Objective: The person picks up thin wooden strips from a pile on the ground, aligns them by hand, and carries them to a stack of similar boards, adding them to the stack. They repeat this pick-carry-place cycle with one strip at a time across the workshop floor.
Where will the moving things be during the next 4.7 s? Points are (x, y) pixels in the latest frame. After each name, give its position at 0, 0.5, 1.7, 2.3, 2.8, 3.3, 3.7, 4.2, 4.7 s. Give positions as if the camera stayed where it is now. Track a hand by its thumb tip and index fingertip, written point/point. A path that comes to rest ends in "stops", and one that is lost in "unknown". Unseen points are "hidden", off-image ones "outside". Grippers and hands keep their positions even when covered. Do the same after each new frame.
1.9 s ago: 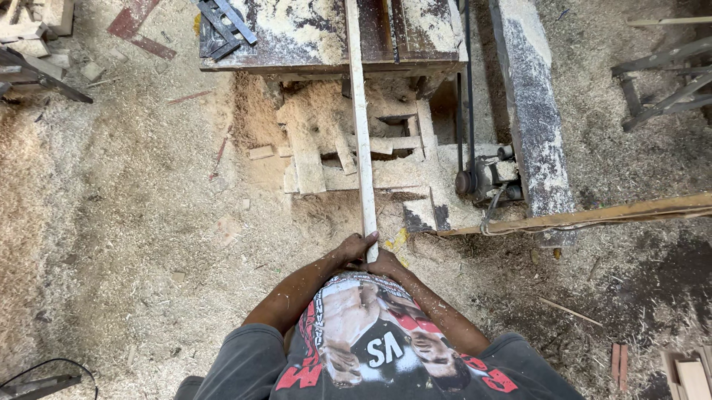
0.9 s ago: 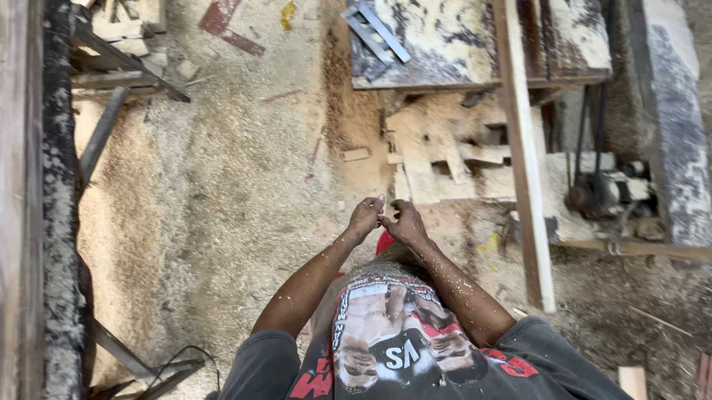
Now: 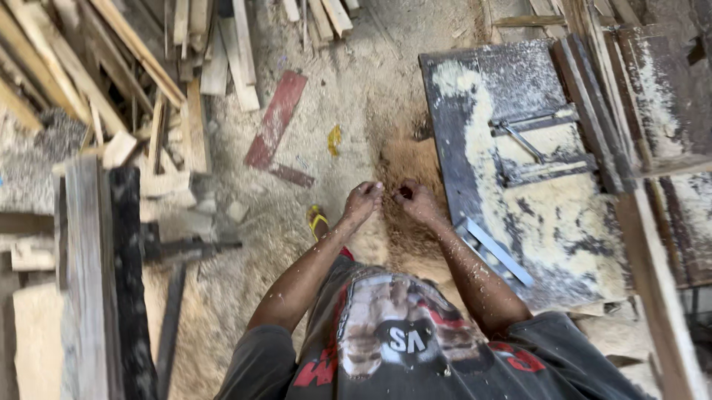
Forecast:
pale wooden strip: (630, 189) (630, 189) (630, 189) (580, 22) outside outside outside outside outside
thin brown wooden strip: hidden hidden hidden (560, 23) outside outside outside outside outside
left hand: (382, 179)/(384, 186) (406, 77)/(404, 88) outside outside outside outside outside outside outside
right hand: (395, 191)/(396, 187) (408, 94)/(411, 99) outside/(528, 16) outside outside outside outside outside outside

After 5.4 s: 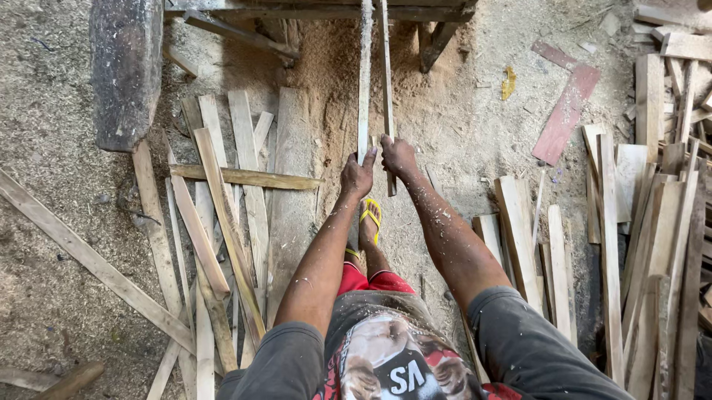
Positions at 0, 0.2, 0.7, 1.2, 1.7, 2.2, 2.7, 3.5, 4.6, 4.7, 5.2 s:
pale wooden strip: (365, 78) (365, 82) (362, 92) (361, 105) (359, 120) (356, 138) (356, 152) (354, 167) (357, 205) (358, 209) (356, 237)
thin brown wooden strip: (387, 91) (387, 95) (388, 107) (388, 123) (388, 140) (389, 156) (391, 173) (392, 192) (397, 239) (397, 244) (399, 277)
left hand: (376, 144)/(364, 150) (377, 150)/(363, 156) (376, 167)/(361, 172) (374, 186)/(358, 190) (373, 206)/(356, 206) (368, 222)/(355, 220) (368, 239)/(355, 234) (365, 260)/(352, 254) (372, 288)/(355, 280) (372, 290)/(355, 282) (371, 304)/(352, 294)
right hand: (378, 125)/(381, 151) (377, 130)/(380, 157) (378, 150)/(379, 170) (380, 169)/(381, 190) (380, 189)/(381, 205) (381, 204)/(383, 219) (384, 221)/(385, 237) (385, 243)/(385, 255) (389, 272)/(390, 286) (390, 275)/(390, 288) (391, 291)/(391, 303)

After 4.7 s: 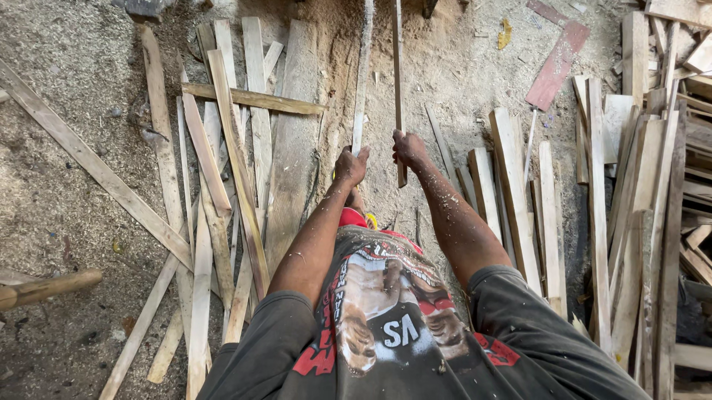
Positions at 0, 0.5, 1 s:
pale wooden strip: (363, 76) (359, 106) (358, 119)
thin brown wooden strip: (398, 89) (399, 119) (399, 131)
left hand: (373, 141)/(357, 144) (372, 151)/(354, 154) (372, 159)/(355, 163)
right hand: (390, 121)/(389, 142) (391, 132)/(390, 152) (389, 143)/(388, 161)

